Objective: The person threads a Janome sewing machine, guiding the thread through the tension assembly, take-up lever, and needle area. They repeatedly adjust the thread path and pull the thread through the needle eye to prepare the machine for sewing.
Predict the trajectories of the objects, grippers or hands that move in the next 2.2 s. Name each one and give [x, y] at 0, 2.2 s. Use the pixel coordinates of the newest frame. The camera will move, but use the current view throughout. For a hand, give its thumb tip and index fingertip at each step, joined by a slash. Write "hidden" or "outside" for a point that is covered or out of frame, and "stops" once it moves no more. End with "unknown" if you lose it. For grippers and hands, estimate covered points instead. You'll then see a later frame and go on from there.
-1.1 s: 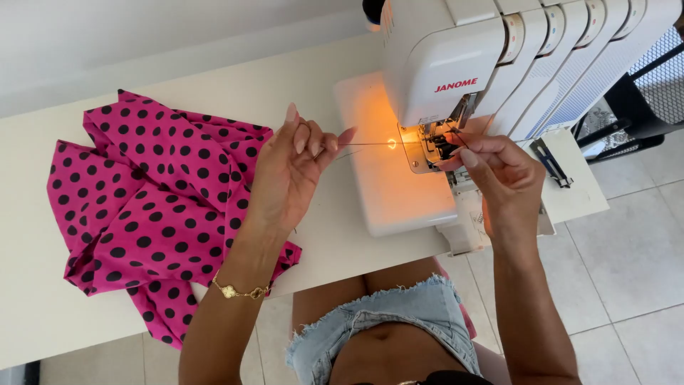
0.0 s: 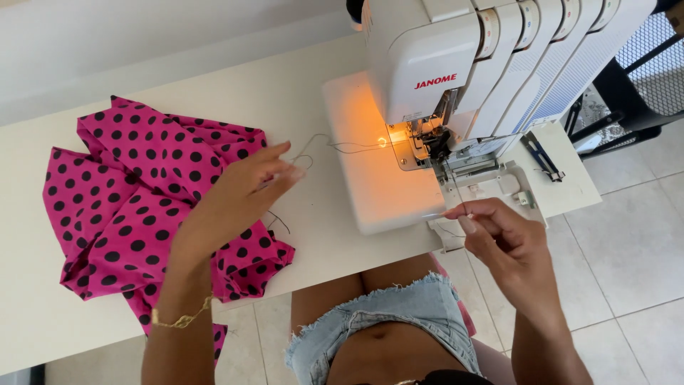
black sewing thread: [460, 198] [372, 226]
left hand: [299, 170]/[307, 172] [360, 276]/[343, 250]

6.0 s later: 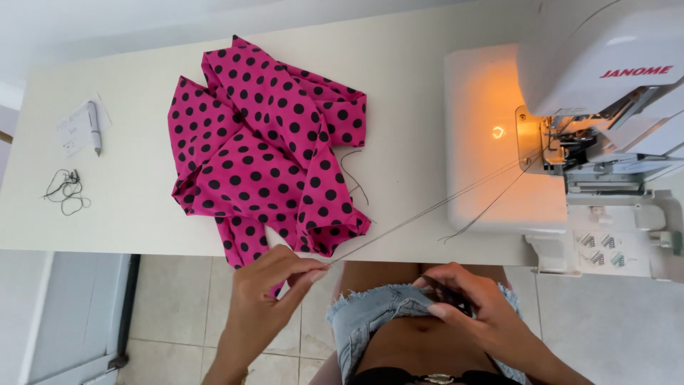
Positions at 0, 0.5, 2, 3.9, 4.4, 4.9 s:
black thread snips: [449, 294] [354, 287] [410, 301] hidden hidden outside
black sewing thread: [422, 214] [451, 212] [464, 193] stops
short piece of black thread: hidden hidden outside [22, 176] [61, 178] hidden
left hand: [323, 274]/[328, 267] [335, 282]/[336, 276] outside [14, 183]/[11, 187] [26, 192]/[42, 165] [421, 235]/[391, 227]
right hand: [433, 303]/[420, 284] [367, 292]/[358, 311] [418, 306]/[408, 319] unknown

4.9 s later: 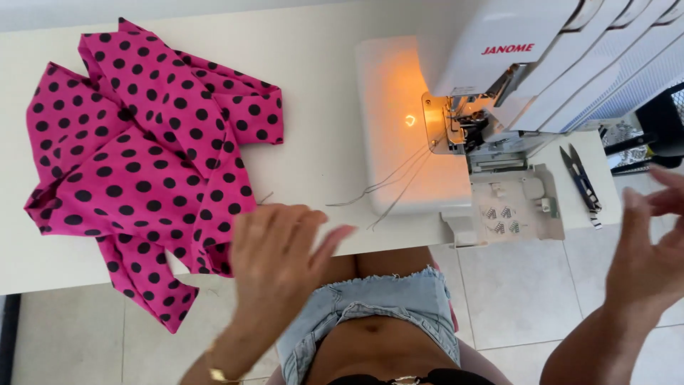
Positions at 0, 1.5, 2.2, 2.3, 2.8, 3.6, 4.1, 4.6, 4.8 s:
black sewing thread: [390, 180] [468, 203] [466, 210] [466, 210] [466, 214] [459, 209] [456, 208] [446, 204] [448, 193]
left hand: [347, 222]/[315, 216] [490, 271]/[485, 270] [478, 275]/[476, 270] [476, 275]/[474, 270] [476, 277]/[474, 270] [425, 220]/[438, 220] [466, 230]/[460, 235] [450, 256]/[442, 261] [432, 258]/[423, 259]

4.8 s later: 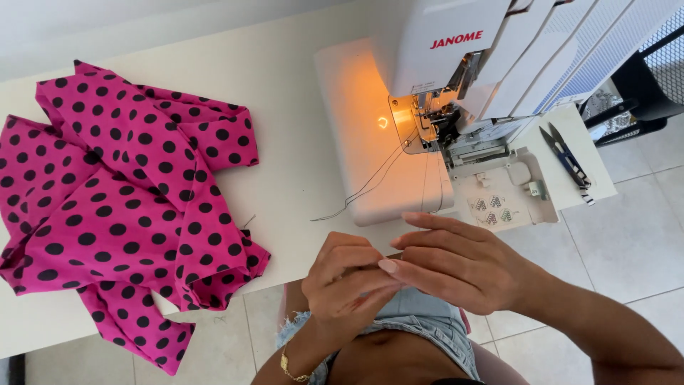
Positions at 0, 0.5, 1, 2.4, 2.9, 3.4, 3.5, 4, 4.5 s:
black sewing thread: [430, 192] [436, 196] [360, 174] [382, 179] stops
left hand: [408, 270]/[398, 273] [380, 250]/[360, 231] [321, 221]/[307, 227] outside/[422, 21] outside/[418, 27] outside/[424, 21] outside/[423, 18] outside/[421, 24] [392, 78]/[336, 91]
right hand: [401, 270]/[390, 261] [412, 249]/[407, 247] [435, 128]/[437, 128] [465, 140]/[457, 151] [471, 144]/[454, 155] [472, 146]/[452, 156] [472, 145]/[453, 156] [472, 132]/[457, 149] [467, 129]/[455, 139]

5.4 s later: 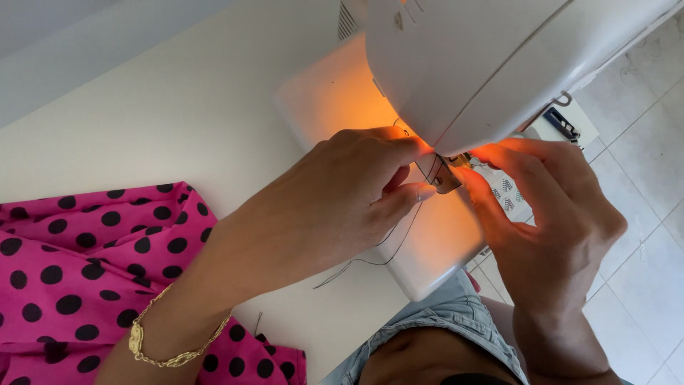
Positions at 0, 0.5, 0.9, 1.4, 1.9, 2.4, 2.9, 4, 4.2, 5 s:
black sewing thread: [406, 230] [425, 178] [426, 176] [479, 199] [475, 202] [472, 206] [471, 202] [475, 183] [513, 184] [585, 200]
left hand: [418, 187]/[420, 191] [422, 191]/[378, 204] [418, 191]/[376, 202] [424, 192]/[379, 202] [424, 192]/[383, 203] [427, 191]/[382, 199] [406, 141]/[394, 148] [369, 111]/[371, 99] [346, 82]/[345, 65] outside/[197, 2]
right hand: [470, 150]/[481, 155] [464, 141]/[483, 143] [481, 141]/[492, 156] [495, 151]/[515, 147] [492, 132]/[522, 170] [470, 127]/[507, 170] [489, 110]/[515, 166] [466, 188]/[485, 178] [512, 180]/[518, 193] [603, 162]/[577, 151]

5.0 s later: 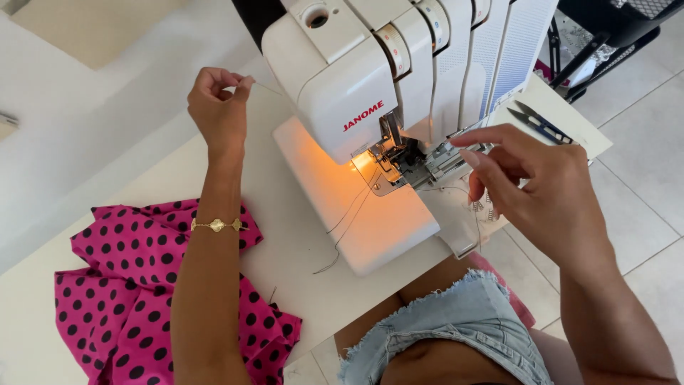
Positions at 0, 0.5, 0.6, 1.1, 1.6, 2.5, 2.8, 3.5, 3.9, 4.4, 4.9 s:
black sewing thread: [438, 189] [262, 115] [351, 212] [383, 178] [397, 217] [399, 212] [400, 221] [400, 217] [351, 203] [352, 207] [357, 203]
left hand: [248, 80]/[235, 87] [234, 106]/[233, 93] [231, 107]/[234, 89] [325, 156]/[311, 177] [333, 134]/[346, 98] [267, 86]/[301, 104] [243, 70]/[332, 73] [317, 148]/[330, 153] [306, 211]/[311, 188] [303, 136]/[307, 131] [315, 123]/[311, 116]
right hand: [468, 163]/[455, 156] [520, 314]/[484, 307] [486, 267]/[461, 255] [404, 174]/[407, 173] [470, 167]/[450, 150] [436, 158]/[413, 151] [434, 160]/[407, 148] [436, 162]/[404, 145] [463, 177]/[427, 159] [425, 151]/[409, 148] [422, 147]/[423, 161]

